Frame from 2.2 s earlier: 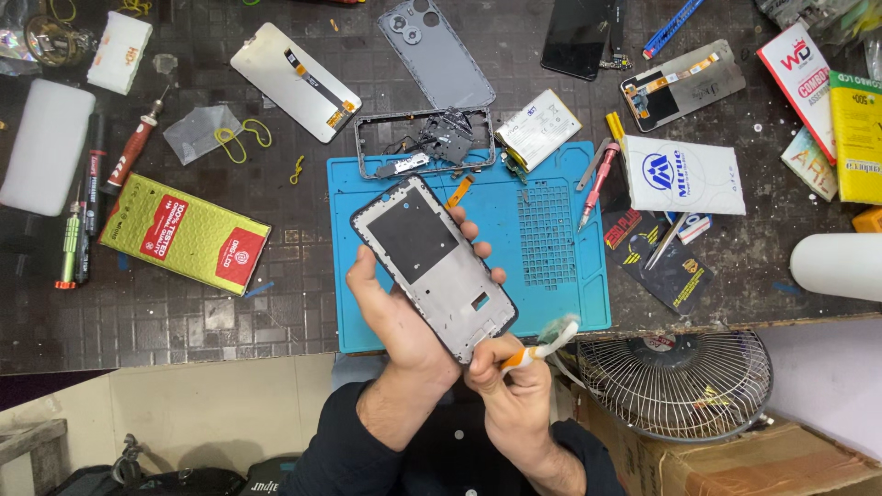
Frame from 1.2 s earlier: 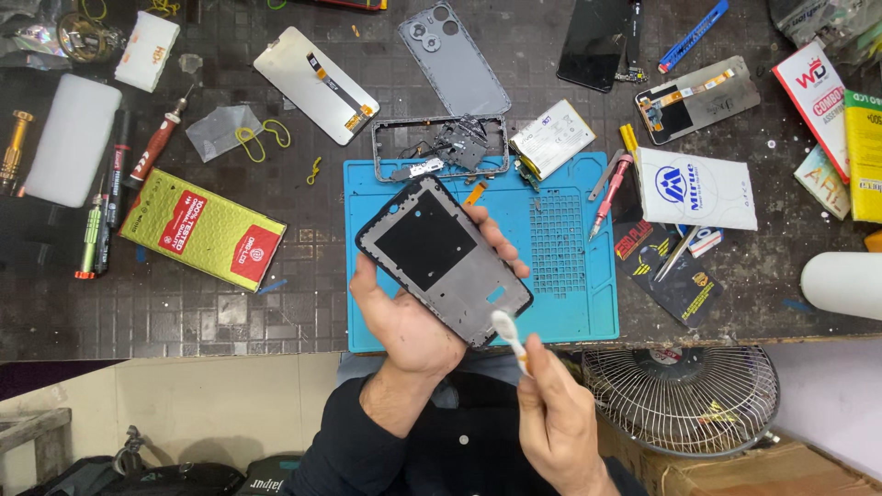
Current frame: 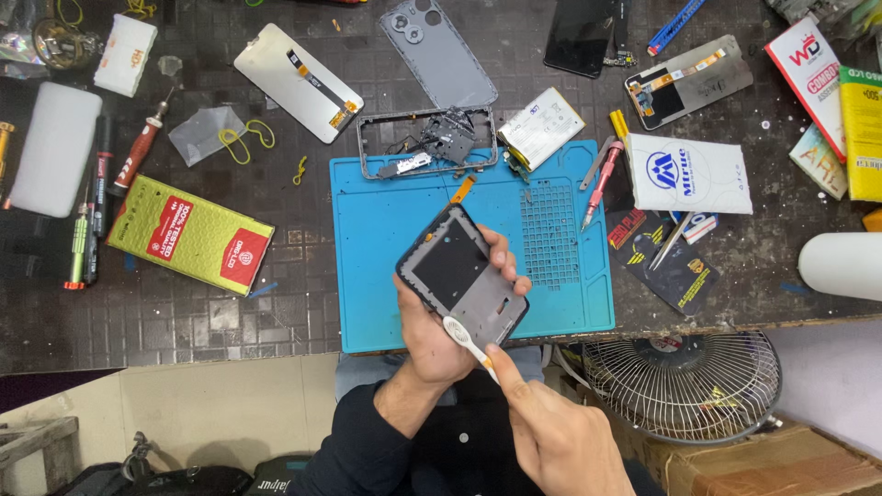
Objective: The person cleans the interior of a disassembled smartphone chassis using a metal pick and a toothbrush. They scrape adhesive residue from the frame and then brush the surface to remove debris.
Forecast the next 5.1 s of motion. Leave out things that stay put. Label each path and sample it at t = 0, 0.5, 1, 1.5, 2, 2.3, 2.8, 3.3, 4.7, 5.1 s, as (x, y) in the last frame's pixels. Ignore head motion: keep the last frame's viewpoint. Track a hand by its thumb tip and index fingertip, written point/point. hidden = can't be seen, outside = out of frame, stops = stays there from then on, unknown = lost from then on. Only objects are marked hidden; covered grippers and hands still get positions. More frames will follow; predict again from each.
black and silver smartphone chassis: (462, 277) (463, 277) (457, 273) (452, 281) (451, 278) (446, 274) (424, 272) (446, 283) (432, 301) (416, 285)
white and orange toothbrush: (492, 369) (498, 373) (530, 388) (537, 376) (490, 350) (541, 353) (513, 368) (513, 374) (510, 381) (534, 405)
left hand: (385, 270)/(488, 237) (386, 267)/(489, 236) (353, 267)/(487, 235) (347, 289)/(463, 242) (365, 298)/(465, 241) (340, 279)/(456, 233) (300, 278)/(427, 232) (342, 290)/(466, 256) (315, 301)/(450, 276) (291, 285)/(415, 259)
right hand: (520, 408)/(498, 341) (523, 414)/(499, 342) (546, 412)/(537, 383) (498, 374)/(520, 341) (468, 340)/(479, 335) (514, 354)/(515, 356) (527, 405)/(503, 352) (531, 406)/(490, 354) (526, 415)/(485, 356) (555, 440)/(531, 385)

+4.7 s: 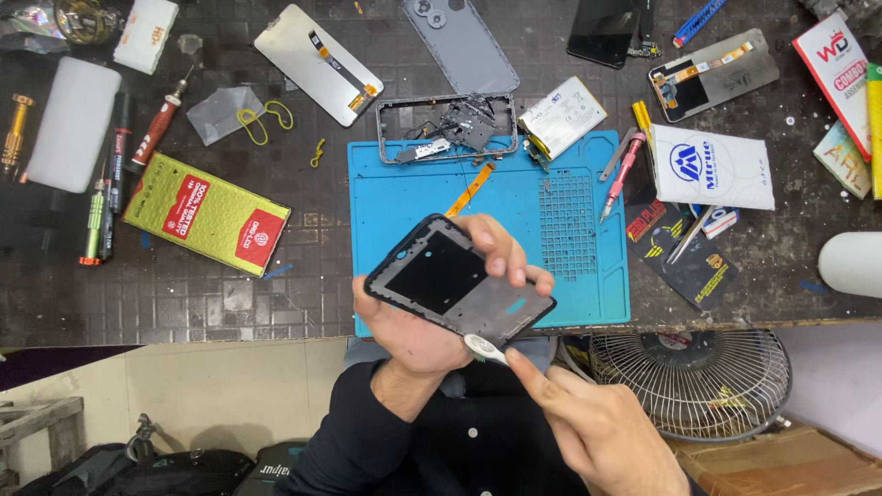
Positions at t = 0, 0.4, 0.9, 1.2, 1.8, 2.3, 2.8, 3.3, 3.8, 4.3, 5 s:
black and silver smartphone chassis: (459, 284) (443, 268) (459, 277) (473, 278) (473, 273) (483, 275) (492, 276) (491, 276) (482, 274) (469, 269) (492, 272)
white and orange toothbrush: (528, 371) (551, 397) (528, 373) (547, 360) (506, 334) (570, 347) (507, 342) (507, 339) (521, 348) (534, 337) (458, 314)
left hand: (343, 280)/(477, 259) (319, 264)/(443, 241) (335, 277)/(467, 251) (364, 284)/(482, 246) (374, 302)/(475, 238) (372, 283)/(465, 227) (396, 282)/(465, 214) (402, 273)/(476, 217) (400, 271)/(469, 211) (377, 263)/(441, 207) (386, 270)/(468, 211)
right hand: (543, 405)/(504, 345) (571, 432)/(548, 376) (550, 413)/(525, 351) (509, 362)/(528, 329) (490, 331)/(502, 321) (549, 353)/(538, 348) (528, 376)/(503, 319) (540, 376)/(503, 320) (547, 384)/(507, 328) (557, 369)/(542, 315) (465, 321)/(478, 312)

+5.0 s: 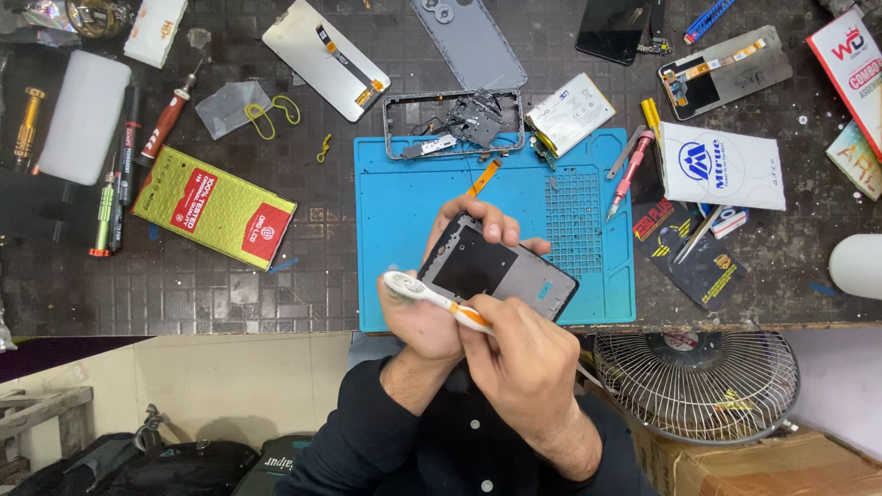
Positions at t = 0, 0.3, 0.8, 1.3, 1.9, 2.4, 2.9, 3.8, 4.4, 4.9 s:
black and silver smartphone chassis: (496, 271) (492, 286) (555, 313) (512, 253) (463, 221) (452, 223) (465, 227) (446, 225) stops
white and orange toothbrush: (462, 313) (621, 327) (681, 273) (673, 290) (517, 359) (578, 377) (533, 347) (595, 338) (523, 361) (535, 321)
left hand: (389, 268)/(473, 210) (386, 252)/(457, 210) (463, 272)/(520, 276) (492, 294)/(553, 263) (429, 254)/(503, 179) (423, 262)/(507, 178) (437, 258)/(513, 180) (421, 260)/(495, 169) (432, 262)/(503, 176) (437, 263)/(480, 170)
right hand: (468, 320)/(482, 312) (564, 323)/(598, 313) (645, 281)/(640, 280) (647, 295)/(666, 258) (517, 362)/(523, 335) (550, 376)/(574, 349) (499, 333)/(512, 328) (541, 342)/(539, 332) (493, 327)/(507, 318) (509, 320)/(502, 318)

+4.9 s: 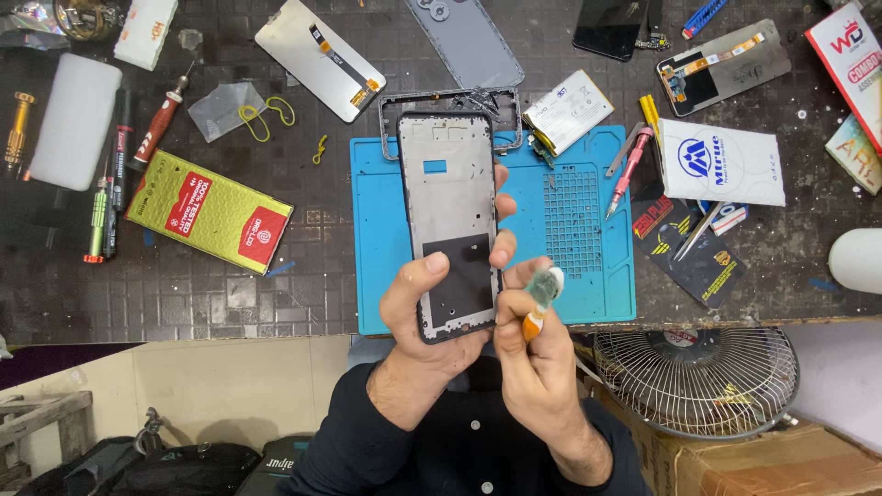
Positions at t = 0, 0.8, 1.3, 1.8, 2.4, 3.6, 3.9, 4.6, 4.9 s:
black and silver smartphone chassis: (448, 227) (429, 215) (438, 217) (462, 229) (462, 221) (423, 220) stops
white and orange toothbrush: (533, 321) (516, 361) (497, 349) (500, 345) (520, 371) (505, 355) (518, 344) (529, 334) (520, 362)
left hand: (435, 264)/(478, 170) (352, 232)/(466, 160) (384, 249)/(467, 166) (409, 248)/(495, 183) (398, 232)/(508, 182) (355, 246)/(458, 175) (357, 250)/(450, 179) (353, 259)/(448, 181) (354, 251)/(451, 175)
right hand: (507, 321)/(500, 318) (514, 367)/(522, 323) (512, 380)/(496, 317) (521, 379)/(503, 315) (544, 402)/(518, 338) (502, 358)/(501, 330) (511, 355)/(508, 320) (522, 357)/(515, 317) (514, 374)/(507, 335)

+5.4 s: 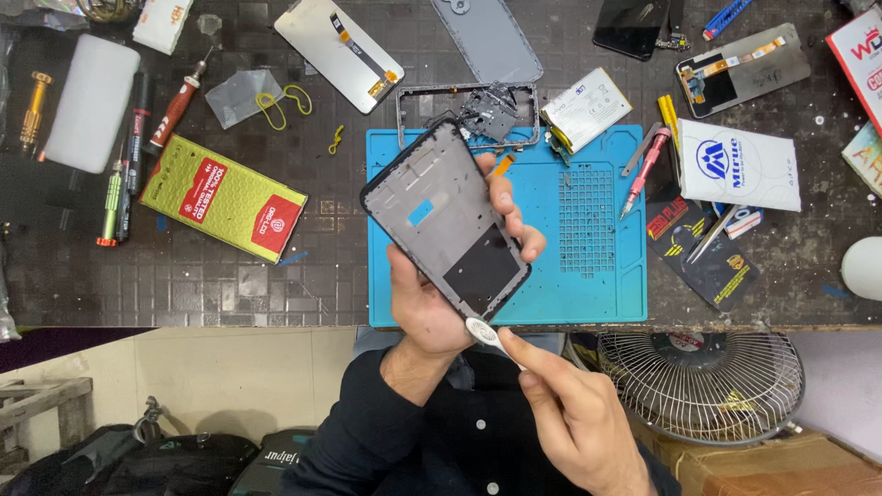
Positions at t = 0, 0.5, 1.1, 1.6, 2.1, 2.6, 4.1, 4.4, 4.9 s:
black and silver smartphone chassis: (446, 223) (456, 226) (467, 227) (456, 213) (456, 201) (470, 208) (433, 217) (423, 219) (447, 246)
white and orange toothbrush: (521, 364) (515, 364) (522, 361) (526, 375) (533, 355) (509, 331) (536, 308) (547, 323) (579, 329)
left hand: (382, 251)/(488, 173) (390, 236)/(498, 179) (403, 241)/(509, 184) (384, 226)/(494, 167) (390, 218)/(493, 160) (397, 221)/(504, 162) (366, 245)/(445, 165) (350, 244)/(438, 164) (370, 252)/(485, 196)
right hand: (523, 373)/(508, 329) (520, 381)/(506, 337) (528, 388)/(512, 328) (538, 404)/(517, 347) (528, 377)/(509, 326) (512, 354)/(507, 307) (509, 314)/(497, 310) (515, 329)/(507, 327) (549, 332)/(541, 329)

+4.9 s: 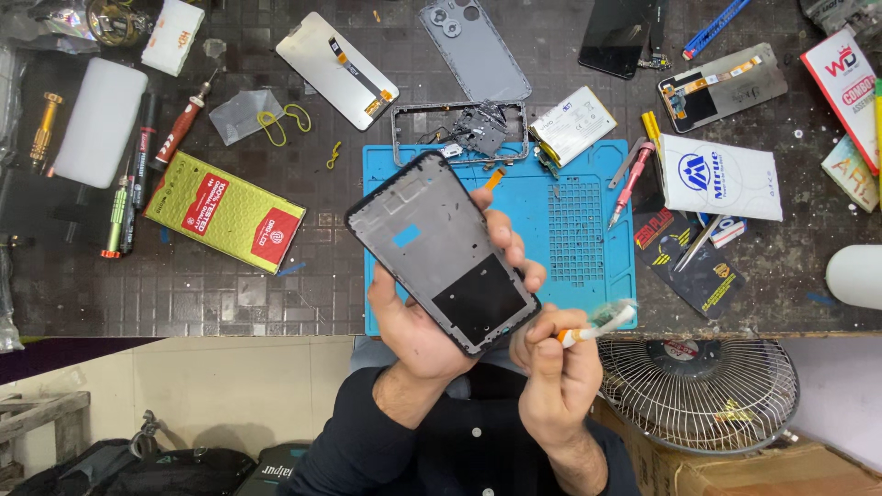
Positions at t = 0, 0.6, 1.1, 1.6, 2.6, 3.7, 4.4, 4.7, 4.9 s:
black and silver smartphone chassis: (444, 254) (493, 328) (488, 253) (449, 259) (482, 283) stops
white and orange toothbrush: (573, 336) (607, 284) (586, 300) (544, 334) (545, 323) (546, 342) (552, 369) (534, 282) (533, 285)
left hand: (370, 259)/(481, 206) (487, 304)/(536, 308) (387, 267)/(509, 239) (405, 250)/(502, 225) (489, 304)/(522, 277) (489, 285)/(518, 284) (490, 284)/(518, 286) (492, 295)/(488, 305) (488, 293)/(487, 296)
right hand: (543, 339)/(536, 336) (557, 280)/(566, 261) (564, 301)/(549, 290) (538, 355)/(560, 311) (555, 361)/(541, 295) (550, 383)/(532, 311) (562, 420)/(536, 341) (533, 325)/(526, 261) (532, 326)/(526, 265)

